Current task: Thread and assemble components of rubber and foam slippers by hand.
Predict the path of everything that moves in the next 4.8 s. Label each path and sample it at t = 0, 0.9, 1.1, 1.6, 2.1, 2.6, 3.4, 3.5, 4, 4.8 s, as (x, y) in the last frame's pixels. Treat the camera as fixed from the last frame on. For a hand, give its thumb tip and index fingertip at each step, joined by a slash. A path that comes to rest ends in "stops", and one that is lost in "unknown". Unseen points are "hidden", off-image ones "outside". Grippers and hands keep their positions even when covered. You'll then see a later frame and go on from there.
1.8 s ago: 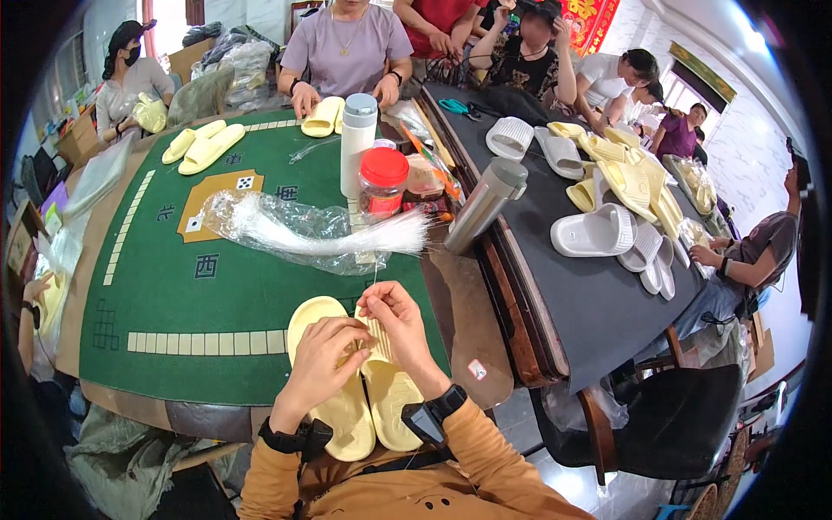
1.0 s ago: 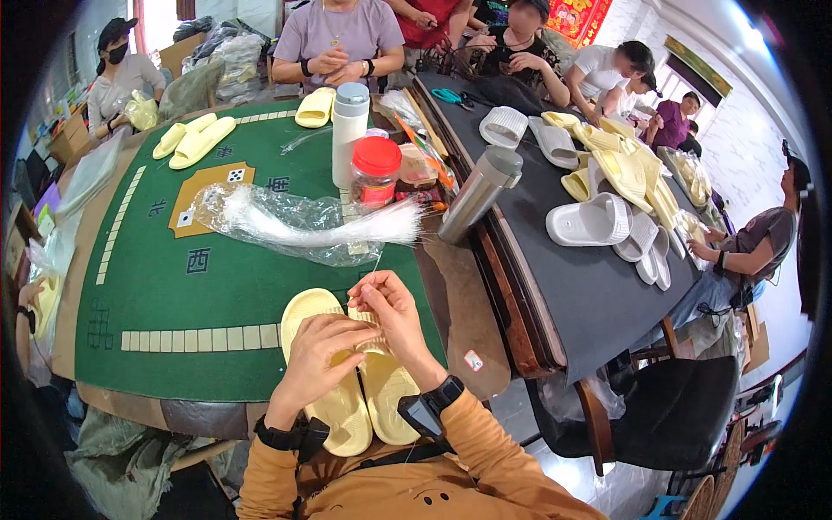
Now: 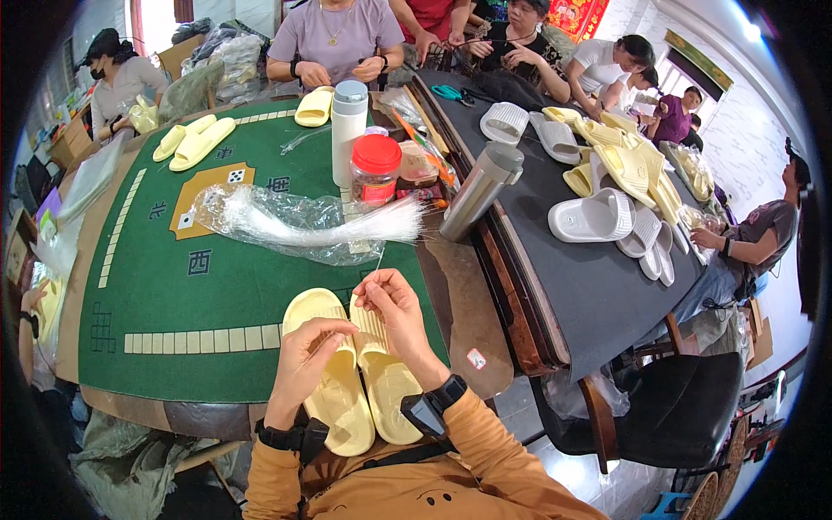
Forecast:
thin plastic tie string: (360, 281) (354, 260) (324, 259) (304, 255) (287, 277) (281, 287) (293, 282) (291, 283) (276, 294) (282, 323)
left hand: (338, 338)/(351, 328) (303, 320)/(310, 303) (303, 317)/(287, 289) (306, 318)/(315, 311) (307, 324)/(315, 317) (308, 333)/(318, 329) (314, 329)/(324, 326) (313, 329)/(323, 325) (318, 335)/(326, 331) (271, 330)/(280, 319)
right hand: (369, 283)/(365, 283) (369, 283)/(365, 284) (369, 284)/(365, 285) (364, 285)/(361, 286) (402, 313)/(417, 269) (479, 400)/(466, 406) (497, 376)/(477, 370) (495, 376)/(474, 373) (422, 358)/(410, 343) (401, 329)/(386, 317)

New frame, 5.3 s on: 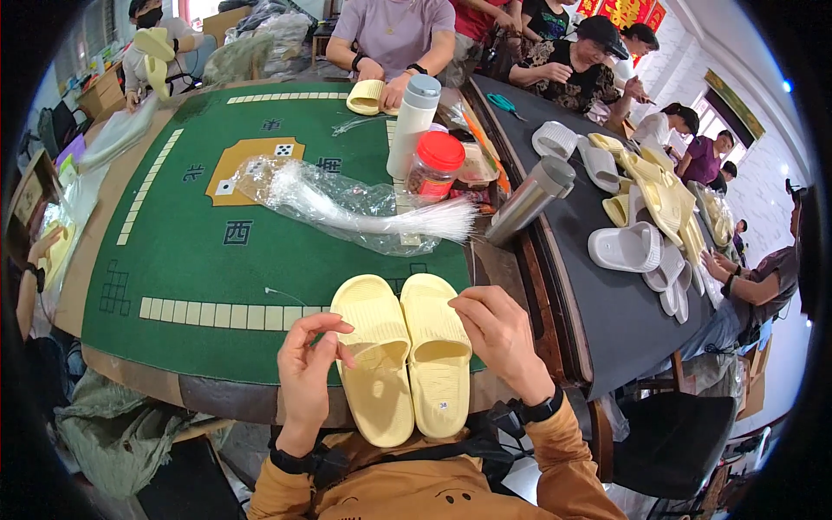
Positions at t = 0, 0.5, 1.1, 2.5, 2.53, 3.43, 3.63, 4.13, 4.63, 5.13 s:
thin plastic tie string: (341, 318) (332, 336) (419, 382) (408, 404) (408, 404) (407, 373) (406, 373) (409, 374) (416, 367) (407, 358)
left hand: (328, 333)/(332, 316) (331, 345)/(334, 324) (375, 377)/(400, 381) (381, 384)/(387, 370) (380, 385)/(387, 369) (381, 382)/(380, 350) (407, 379)/(380, 338) (420, 373)/(391, 333) (413, 363)/(392, 330) (415, 366)/(389, 338)
right hand: (462, 317)/(458, 305) (463, 340)/(459, 328) (450, 385)/(440, 375) (448, 409)/(426, 395) (450, 410)/(427, 395) (427, 370)/(420, 350) (425, 372)/(420, 351) (430, 370)/(423, 353) (439, 359)/(434, 349) (396, 278)/(405, 276)

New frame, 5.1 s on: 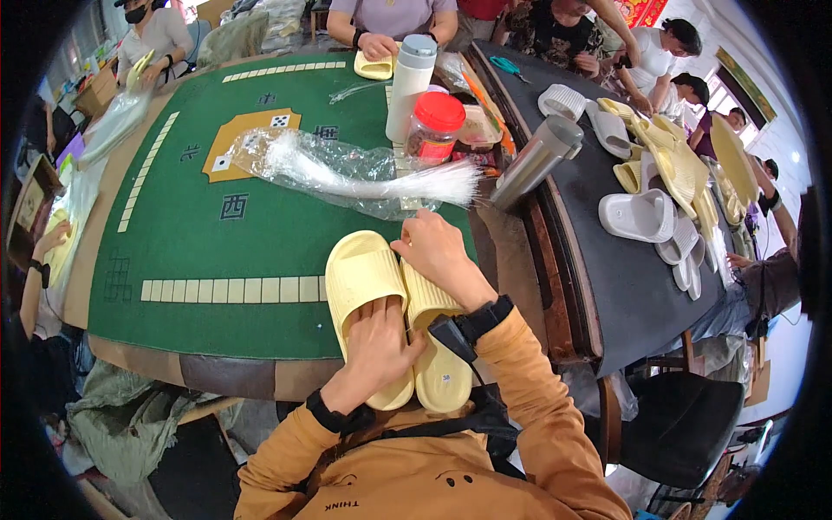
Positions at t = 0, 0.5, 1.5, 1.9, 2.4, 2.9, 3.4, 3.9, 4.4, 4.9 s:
thin plastic tie string: (411, 325) hidden hidden hidden hidden (405, 351) (411, 349) (408, 359) stops
left hand: (418, 334)/(392, 305) (421, 337)/(400, 304) (427, 318)/(399, 324) (425, 318)/(400, 319) (419, 318)/(403, 311) (404, 320)/(396, 317) (392, 345)/(394, 309) (394, 244)/(390, 238) (393, 233)/(390, 234) (380, 230)/(379, 231)
right hand: (399, 241)/(409, 239) (403, 245)/(409, 245) (383, 243)/(379, 242) (381, 250)/(379, 253) (389, 241)/(384, 244) (387, 243)/(385, 250) (385, 244)/(384, 249) (401, 224)/(393, 221) (400, 228)/(393, 220) (397, 235)/(395, 227)

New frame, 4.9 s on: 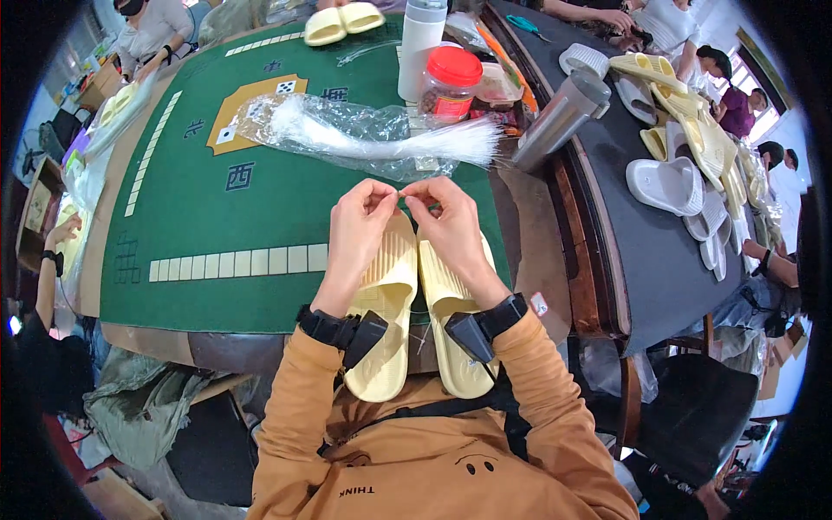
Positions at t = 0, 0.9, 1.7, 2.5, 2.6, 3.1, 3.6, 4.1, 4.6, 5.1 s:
left hand: (392, 196)/(392, 198) (395, 206)/(396, 208) (391, 199)/(397, 202) (391, 204)/(393, 212) (391, 205)/(393, 213) (394, 203)/(396, 215) (396, 207)/(394, 219) (391, 203)/(394, 208) (400, 235)/(404, 223) (429, 310)/(437, 266)

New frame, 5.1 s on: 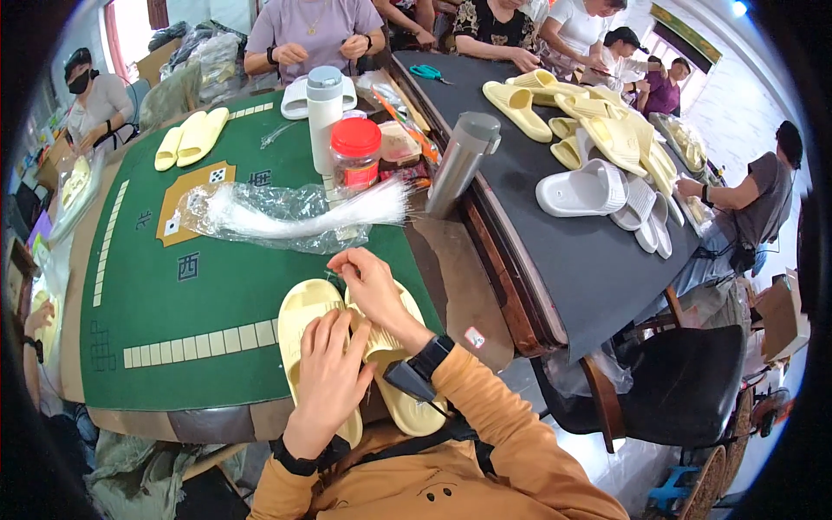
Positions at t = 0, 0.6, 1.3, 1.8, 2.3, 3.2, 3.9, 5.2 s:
yellow foam slipper: (318, 360) (317, 366) (316, 367) (316, 366) (317, 367) (255, 369) (139, 360) (115, 372)
yellow foam slipper: (394, 359) (385, 368) (383, 371) (382, 367) (383, 366) (323, 365) (177, 353) (145, 359)
bag of white plastic ties: (291, 221) (291, 221) (291, 221) (291, 221) (291, 221) (284, 222) (295, 242) (294, 247)
left hand: (371, 365)/(367, 325) (360, 358)/(363, 324) (361, 356)/(360, 319) (362, 354)/(361, 318) (365, 355)/(362, 319) (286, 358)/(295, 324) (144, 347)/(151, 310) (241, 391)/(246, 356)
right hand: (347, 264)/(336, 262) (344, 267)/(334, 267) (349, 267)/(339, 268) (348, 268)/(340, 270) (350, 270)/(342, 271) (350, 235)/(329, 207) (351, 249)/(342, 241) (599, 193)/(612, 173)

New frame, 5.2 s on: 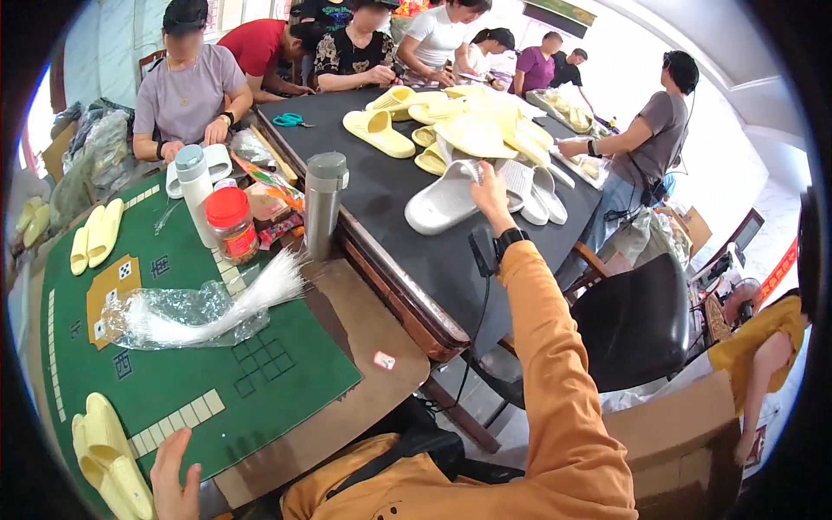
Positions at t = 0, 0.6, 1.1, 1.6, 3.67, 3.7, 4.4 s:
white foam slipper: (449, 199) (457, 243) (324, 425) (276, 426) (254, 429) stops
white foam slipper: (511, 186) (531, 235) (473, 434) (437, 365) (292, 397) stops
left hand: (195, 466)/(187, 433) (217, 478)/(213, 448) (277, 459)/(249, 389) (282, 444)/(260, 384) (276, 422)/(269, 428) (275, 422)/(269, 429) (279, 429)/(260, 405)
right hand: (472, 187)/(481, 163) (495, 187)/(483, 169) (457, 443)/(353, 435) (405, 373)/(331, 378) (283, 358)/(257, 334) (279, 348)/(257, 327) (251, 287)/(254, 285)

